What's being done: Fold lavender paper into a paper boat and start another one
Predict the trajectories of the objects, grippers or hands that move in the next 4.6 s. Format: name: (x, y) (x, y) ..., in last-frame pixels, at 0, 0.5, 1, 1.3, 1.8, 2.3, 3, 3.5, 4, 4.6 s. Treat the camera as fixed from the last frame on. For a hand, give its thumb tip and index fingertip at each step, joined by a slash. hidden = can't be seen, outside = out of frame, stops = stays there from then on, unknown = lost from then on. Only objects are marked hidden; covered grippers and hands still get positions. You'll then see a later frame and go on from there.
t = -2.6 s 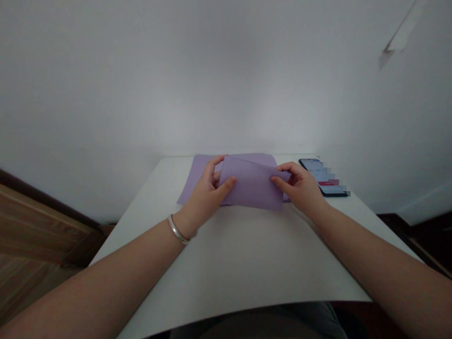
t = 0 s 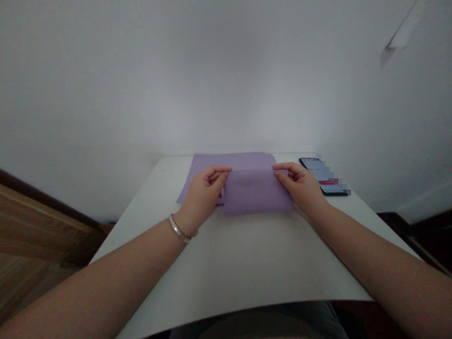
folded lavender paper sheet: (256, 191) (246, 189) (257, 192) (258, 193) (259, 195) (252, 194) (252, 195) (252, 194) (257, 199) (257, 200)
left hand: (230, 175)/(232, 172) (220, 169)/(222, 167) (234, 178)/(233, 167) (235, 179)/(233, 169) (235, 187)/(240, 184) (229, 188)/(236, 185) (236, 195)/(238, 189) (239, 202)/(238, 189) (227, 210)/(243, 194) (231, 207)/(242, 194)
right hand: (274, 174)/(271, 170) (268, 182)/(267, 173) (273, 176)/(275, 172) (273, 175)/(274, 172) (272, 177)/(270, 172) (270, 188)/(265, 187) (262, 195)/(265, 191) (257, 197)/(258, 192) (262, 204)/(257, 202) (260, 207)/(258, 201)

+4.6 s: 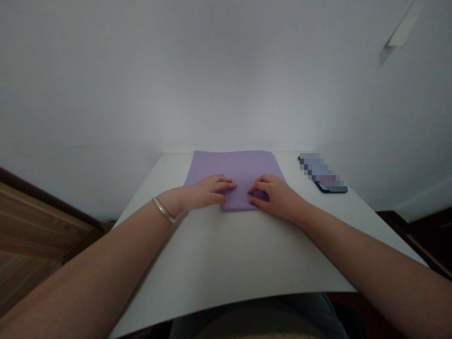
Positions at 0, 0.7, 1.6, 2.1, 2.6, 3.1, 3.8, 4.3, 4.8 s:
folded lavender paper sheet: (249, 193) (243, 190) (248, 195) (247, 194) (245, 191) (247, 193) (246, 192) (242, 183) (245, 178)
left hand: (224, 200)/(235, 188) (239, 204)/(229, 186) (226, 213)/(235, 187) (229, 202)/(233, 188) (236, 208)/(233, 186) (229, 212)/(233, 188) (230, 206)/(226, 177) (220, 169)/(215, 172) (237, 182)/(232, 170)
right hand: (251, 199)/(249, 194) (238, 203)/(244, 191) (250, 208)/(249, 194) (248, 207)/(248, 193) (246, 206)/(247, 190) (265, 207)/(263, 188) (270, 203)/(267, 182) (261, 182)/(262, 166) (255, 192)/(261, 154)

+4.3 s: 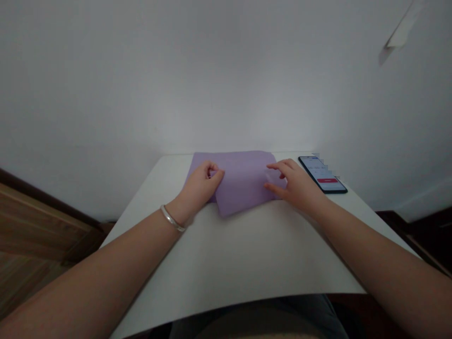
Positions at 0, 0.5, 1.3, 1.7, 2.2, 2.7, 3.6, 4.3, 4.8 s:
folded lavender paper sheet: (246, 186) (249, 181) (251, 187) (255, 194) (250, 185) (245, 180) (246, 175) (242, 173) (244, 178)
left hand: (224, 171)/(218, 174) (243, 185)/(236, 173) (242, 219)/(252, 202) (246, 220)/(242, 162) (233, 191)/(245, 179) (231, 176)/(234, 174) (233, 198)/(241, 197) (236, 191)/(242, 189) (230, 183)/(235, 177)
right hand: (266, 185)/(266, 168) (259, 195)/(265, 156) (269, 183)/(276, 165) (266, 188)/(268, 157) (255, 216)/(249, 168) (260, 193)/(253, 177) (268, 181)/(268, 179) (263, 187)/(264, 184) (259, 189)/(257, 184)

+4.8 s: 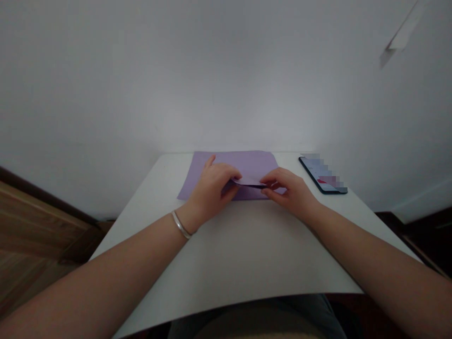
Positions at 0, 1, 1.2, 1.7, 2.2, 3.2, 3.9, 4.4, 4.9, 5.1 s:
folded lavender paper sheet: (247, 181) (249, 177) (251, 182) (252, 182) (251, 181) (256, 178) stops
left hand: (233, 185)/(239, 179) (233, 179)/(238, 178) (244, 186)/(252, 181) (246, 189)/(252, 184) (248, 191)/(250, 190) (241, 190)/(239, 195) (228, 194)/(229, 197) (234, 184)/(230, 185) (245, 192)/(237, 194) (247, 192)/(240, 189)
right hand: (263, 191)/(261, 186) (267, 185)/(266, 186) (261, 189)/(259, 190) (263, 191)/(260, 192) (256, 198)/(252, 200) (275, 188)/(274, 192) (286, 192)/(284, 194) (283, 185)/(281, 187) (260, 195)/(255, 192) (262, 192)/(260, 194)

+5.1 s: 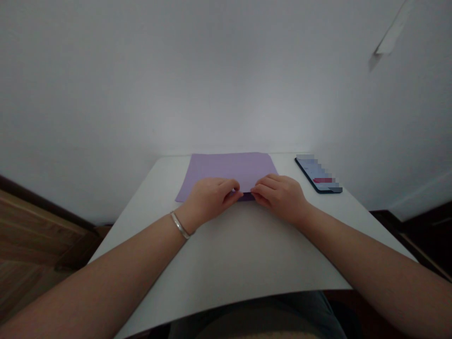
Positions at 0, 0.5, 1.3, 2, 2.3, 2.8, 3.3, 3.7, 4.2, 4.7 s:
folded lavender paper sheet: (248, 182) (248, 174) (250, 180) (247, 186) (245, 187) (244, 186) (242, 190) (242, 191) stops
left hand: (240, 193)/(234, 190) (229, 181)/(225, 173) (236, 189)/(245, 174) (226, 184)/(228, 167) (222, 185)/(226, 173) (238, 211)/(236, 210) (234, 211)/(226, 212) (232, 205)/(238, 202) (232, 207)/(237, 205) (232, 207)/(237, 200)
right hand: (254, 193)/(253, 195) (255, 194)/(246, 192) (264, 190)/(257, 186) (269, 209)/(264, 213) (270, 215)/(262, 216) (261, 204)/(256, 204) (256, 193)/(267, 196) (254, 193)/(261, 196) (252, 194)/(249, 186) (252, 194)/(246, 193)

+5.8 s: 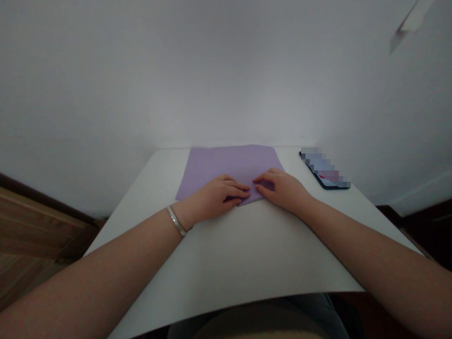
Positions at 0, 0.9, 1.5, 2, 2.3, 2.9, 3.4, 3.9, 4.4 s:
left hand: (240, 201)/(252, 198) (243, 201)/(249, 187) stops
right hand: (257, 186)/(254, 182) (256, 186)/(254, 180) (256, 186)/(254, 178) (254, 203)/(246, 205) (255, 202)/(245, 206) (255, 204)/(243, 208) (260, 185)/(262, 173) (262, 186)/(268, 190) (262, 186)/(267, 188)

